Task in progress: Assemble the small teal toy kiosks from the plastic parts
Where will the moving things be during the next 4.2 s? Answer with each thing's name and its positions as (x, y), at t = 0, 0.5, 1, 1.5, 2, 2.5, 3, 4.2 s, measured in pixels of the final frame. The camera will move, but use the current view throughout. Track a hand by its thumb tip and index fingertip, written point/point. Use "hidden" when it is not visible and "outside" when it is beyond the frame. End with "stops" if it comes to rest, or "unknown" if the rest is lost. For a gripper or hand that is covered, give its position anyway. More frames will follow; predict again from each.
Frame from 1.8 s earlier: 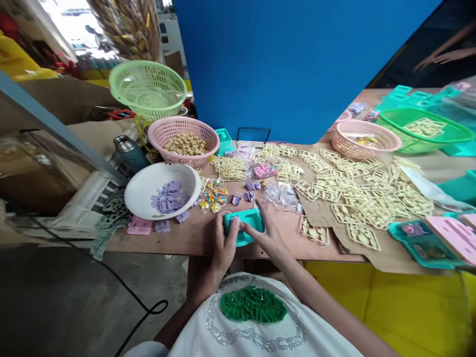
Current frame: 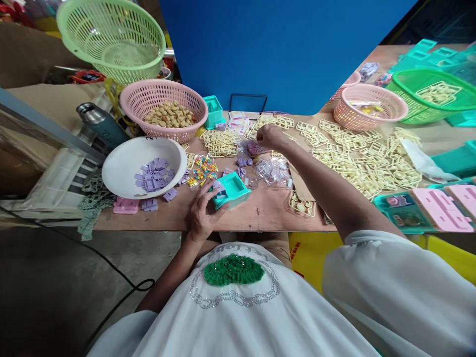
teal toy kiosk body: (231, 190) (229, 192) (232, 196) (232, 199) (231, 199) (231, 202) (235, 199) (236, 203)
small pink toy piece: (259, 142) (254, 165) (257, 172) (259, 178) (262, 184) (262, 184) (269, 180) (226, 193)
left hand: (227, 204)/(218, 191) (223, 198)/(211, 181) (231, 207)/(222, 183) (225, 200)/(225, 186) (224, 200)/(222, 191) (225, 201)/(219, 192) (227, 200)/(218, 190) (223, 200)/(224, 198)
right hand: (257, 141)/(257, 143) (255, 166)/(252, 168) (232, 190)/(223, 185) (230, 190)/(220, 188) (231, 197)/(218, 193) (229, 197)/(218, 196) (271, 180)/(263, 180) (226, 194)/(229, 200)

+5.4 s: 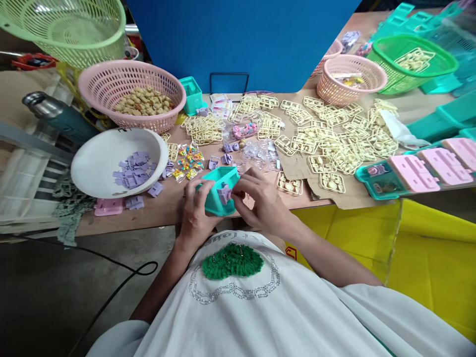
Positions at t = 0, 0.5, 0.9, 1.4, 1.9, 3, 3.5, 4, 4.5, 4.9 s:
teal toy kiosk body: (220, 190) (219, 192) (218, 194) (217, 194) (220, 195) (222, 196) (220, 196) (219, 196) (214, 198) (217, 193)
small pink toy piece: (227, 192) (227, 194) (229, 195) (227, 196) (226, 196) (229, 199) (225, 199) (224, 201) (204, 194) (204, 187)
left hand: (230, 205)/(216, 182) (228, 204)/(215, 182) (228, 207)/(219, 182) (228, 207)/(217, 183) (227, 208)/(217, 182) (230, 212)/(221, 186) (228, 210)/(218, 185) (225, 211)/(217, 187) (202, 197)/(198, 182) (215, 199)/(202, 177)
right hand: (233, 194)/(235, 203) (233, 195)/(234, 205) (235, 200)/(238, 212) (232, 200)/(235, 213) (235, 195)/(238, 204) (237, 203)/(236, 216) (234, 201)/(238, 209) (233, 202)/(235, 212) (240, 165)/(237, 166) (209, 113)/(201, 112)

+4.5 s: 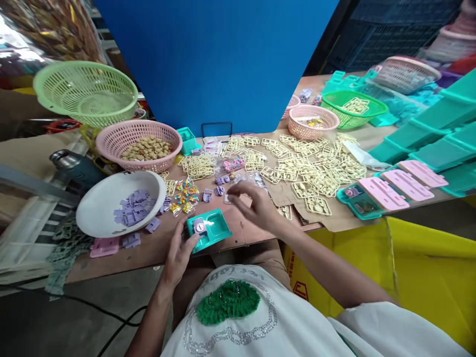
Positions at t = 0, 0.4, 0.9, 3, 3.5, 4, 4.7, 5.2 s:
teal toy kiosk body: (208, 230) (204, 227) (189, 220) (202, 218) (205, 219) (209, 220) (212, 223) (213, 223)
small pink toy piece: (199, 227) (198, 220) (194, 213) (202, 218) (200, 218) (198, 217) hidden hidden
small tan toy piece: hidden hidden (159, 155) hidden hidden (213, 212) (214, 214) (215, 216)
clear plastic window piece: (233, 197) (233, 197) (233, 197) (233, 197) (233, 197) (233, 196) (243, 207) (239, 206)
left hand: (196, 230)/(193, 215) (209, 232)/(196, 211) (205, 223)/(193, 206) (217, 235)/(195, 211) unknown
right hand: (228, 198)/(226, 199) (201, 157)/(194, 156) (166, 160)/(165, 158) (200, 220)/(199, 221) (222, 189)/(217, 186) (232, 195)/(231, 199) (244, 205)/(240, 208) (240, 208)/(237, 210)

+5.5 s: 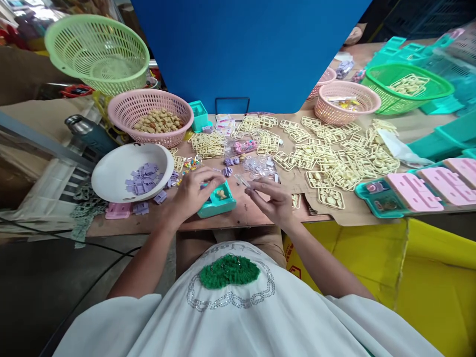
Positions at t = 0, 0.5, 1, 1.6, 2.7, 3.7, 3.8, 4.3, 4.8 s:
teal toy kiosk body: (216, 199) (216, 199) (222, 192) (223, 192) (223, 190) (213, 195) (213, 194) (216, 200) (220, 201)
small pink toy piece: hidden hidden hidden hidden hidden (211, 193) (210, 191) (212, 203) (214, 214)
clear plastic window piece: (245, 183) (228, 183) (232, 192) (236, 193) (234, 191) hidden hidden hidden hidden
left hand: (227, 182)/(226, 184) (228, 186)/(224, 186) (229, 200)/(231, 186) (228, 200)/(230, 186) (229, 201)/(230, 185) (222, 210)/(204, 185) (222, 210)/(203, 185) (220, 215)/(204, 187) (224, 215)/(202, 186)
right hand: (246, 190)/(240, 189) (229, 182)/(233, 181) (231, 188)/(242, 199) (231, 187)/(237, 190) (227, 185)/(235, 189) (227, 204)/(216, 187) (226, 205)/(214, 193) (224, 213)/(231, 181) (211, 165)/(207, 168)

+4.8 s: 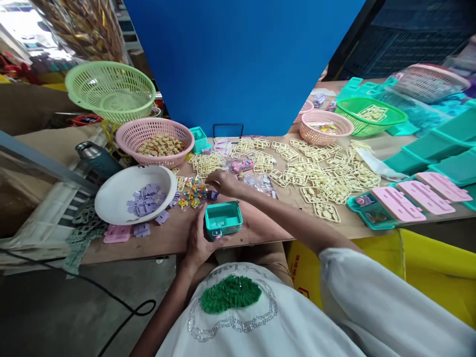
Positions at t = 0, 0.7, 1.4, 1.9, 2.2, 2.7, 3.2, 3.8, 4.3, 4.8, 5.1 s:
small bag of colourful parts: (205, 188) (222, 214) (220, 217) (222, 214) (224, 213) (227, 209) hidden hidden hidden hidden hidden
cream plastic parts frame: hidden hidden (207, 157) (222, 202) (240, 221) (250, 223) (259, 209) (253, 203) (251, 203) (263, 208) (268, 213)
cream plastic parts frame: hidden hidden hidden hidden (280, 175) (290, 172) (291, 188) (258, 201) (250, 202) (263, 206) (268, 211)
left hand: (227, 233)/(204, 204) (225, 230)/(205, 204) (227, 236)/(203, 204) (222, 200)/(219, 189) (239, 220)/(236, 205) (245, 220)/(245, 213) (248, 205)/(252, 200) (244, 198)/(244, 191) (252, 204)/(241, 192) (256, 204)/(252, 198) (261, 208)/(256, 203)
right hand: (212, 184)/(208, 187) (220, 203)/(220, 201) (213, 148)/(218, 154) (247, 204)/(235, 198) (285, 178)/(277, 173) (285, 167)/(282, 173) (298, 190)/(294, 189) (261, 217)/(249, 214) (310, 197)/(302, 190) (334, 182)/(323, 180) (280, 188)/(275, 195)

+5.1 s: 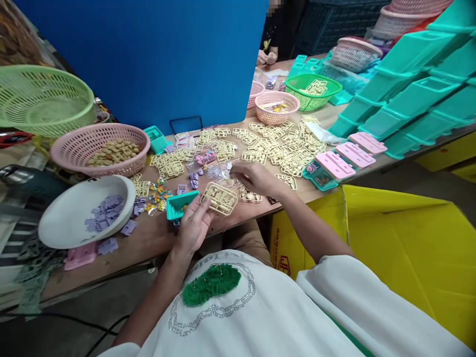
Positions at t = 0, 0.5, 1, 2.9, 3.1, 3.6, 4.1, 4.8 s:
cream plastic parts frame: (220, 198) (189, 195) (179, 194) (189, 206) (186, 206) (186, 206) hidden hidden
cream plastic parts frame: (222, 196) (191, 192) (181, 192) (190, 204) (187, 204) (187, 204) hidden hidden
small pink and white sticker sheet: hidden hidden hidden (182, 139) (176, 141) (165, 189) (177, 195) hidden
right hand: (233, 173)/(231, 180) (192, 202)/(187, 189) (185, 193)/(186, 196) (179, 136)/(179, 133) (178, 138)/(166, 140) (169, 189)/(174, 187) (178, 193)/(182, 200) (186, 199)/(186, 201)

